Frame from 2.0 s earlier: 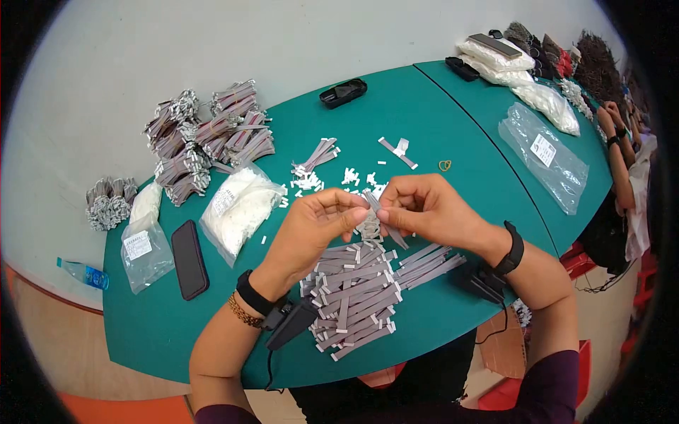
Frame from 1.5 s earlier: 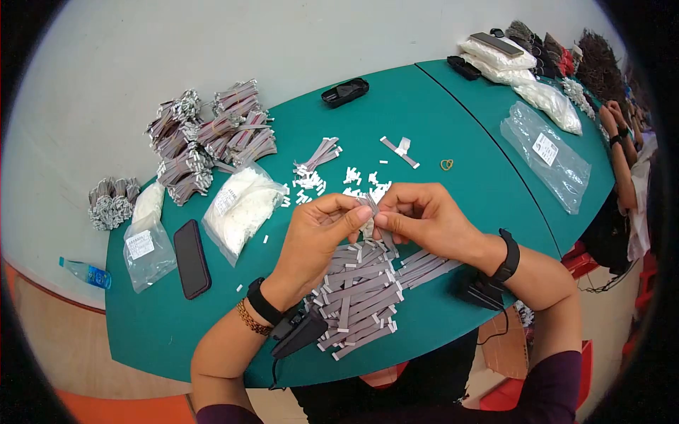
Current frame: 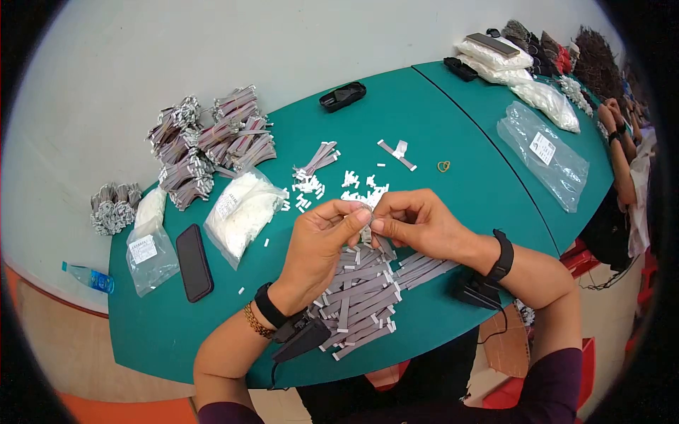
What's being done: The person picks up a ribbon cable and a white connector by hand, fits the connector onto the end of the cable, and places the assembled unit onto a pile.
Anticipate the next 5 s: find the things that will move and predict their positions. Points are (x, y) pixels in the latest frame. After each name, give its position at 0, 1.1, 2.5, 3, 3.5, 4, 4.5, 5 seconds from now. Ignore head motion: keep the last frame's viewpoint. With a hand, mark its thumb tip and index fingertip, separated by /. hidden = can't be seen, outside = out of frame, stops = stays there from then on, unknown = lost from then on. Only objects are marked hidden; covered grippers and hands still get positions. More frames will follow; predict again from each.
grey ribbon cable: (381, 235) (379, 229) (383, 230) (382, 219) (373, 209) stops
right hand: (376, 226)/(379, 236) (375, 215)/(372, 227) (375, 216)/(374, 226) (376, 216)/(377, 223) (371, 211)/(366, 217) (367, 211)/(368, 222) (369, 209)/(364, 216) (369, 208)/(371, 224)

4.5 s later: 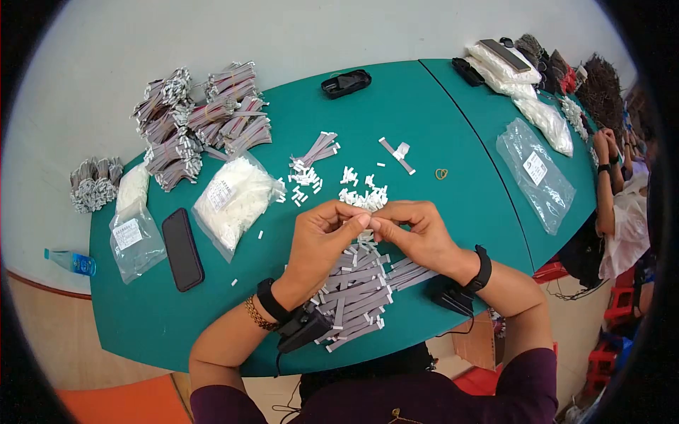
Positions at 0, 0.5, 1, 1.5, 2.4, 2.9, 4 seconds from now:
small white connector: hidden hidden hidden hidden (360, 208) (365, 208) (368, 221)
left hand: (365, 218)/(367, 218) (364, 218)/(365, 220) (365, 219)/(366, 220) (348, 204)/(364, 192) (355, 210)/(358, 205) (356, 209)/(364, 203) (361, 216)/(368, 215)

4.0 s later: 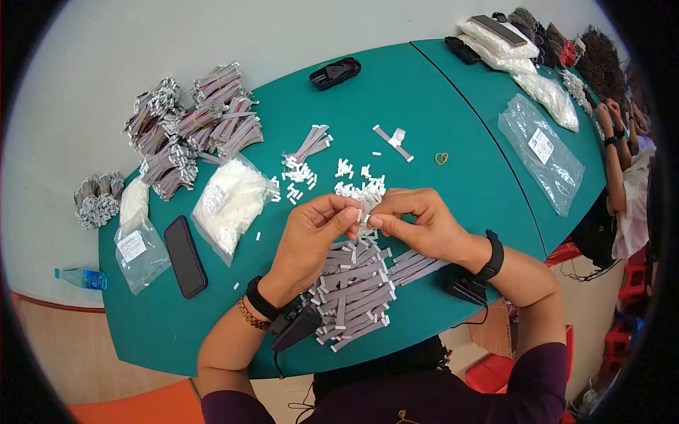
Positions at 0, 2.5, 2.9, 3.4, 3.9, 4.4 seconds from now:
grey ribbon cable: (376, 218) (375, 220) (375, 220) (378, 219) (382, 222) (390, 225)

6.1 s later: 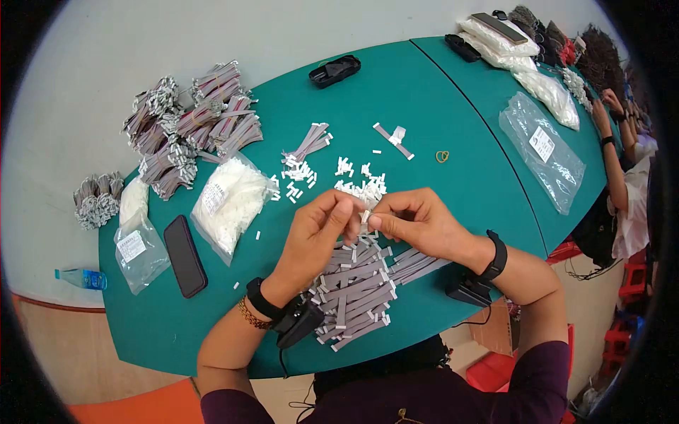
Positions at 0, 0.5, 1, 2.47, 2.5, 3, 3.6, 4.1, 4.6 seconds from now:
left hand: (354, 206)/(361, 216) (365, 223)/(358, 241) (365, 218)/(359, 238) (366, 217)/(367, 206) (366, 218)/(367, 208) (362, 219)/(363, 216) (363, 219)/(363, 219) (360, 218)/(359, 210) (357, 218)/(357, 208)

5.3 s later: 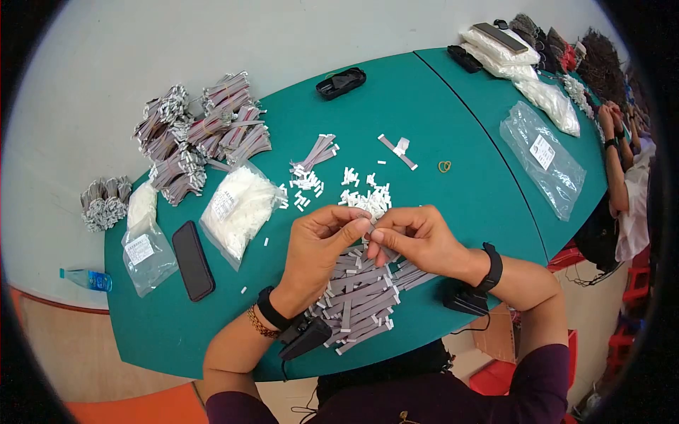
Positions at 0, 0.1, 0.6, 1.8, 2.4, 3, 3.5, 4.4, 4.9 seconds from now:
right hand: (378, 233)/(374, 246) (378, 232)/(374, 244) (380, 232)/(377, 242) (384, 222)/(377, 231) (383, 221)/(377, 228) (383, 221)/(378, 229) (381, 224)/(378, 231) (376, 232)/(371, 236) (380, 227)/(372, 236)

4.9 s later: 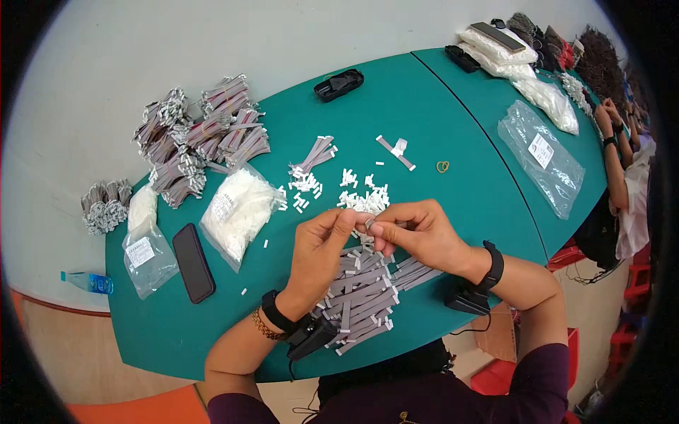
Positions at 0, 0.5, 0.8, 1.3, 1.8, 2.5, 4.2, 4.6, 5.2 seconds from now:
small white connector: hidden hidden (332, 211) (331, 212) (359, 222) (365, 231) stops
left hand: (361, 220)/(368, 221) (354, 216)/(356, 215) (329, 215)/(330, 206) (330, 214)/(327, 210) (351, 223)/(361, 216) (358, 229)/(367, 222) stops

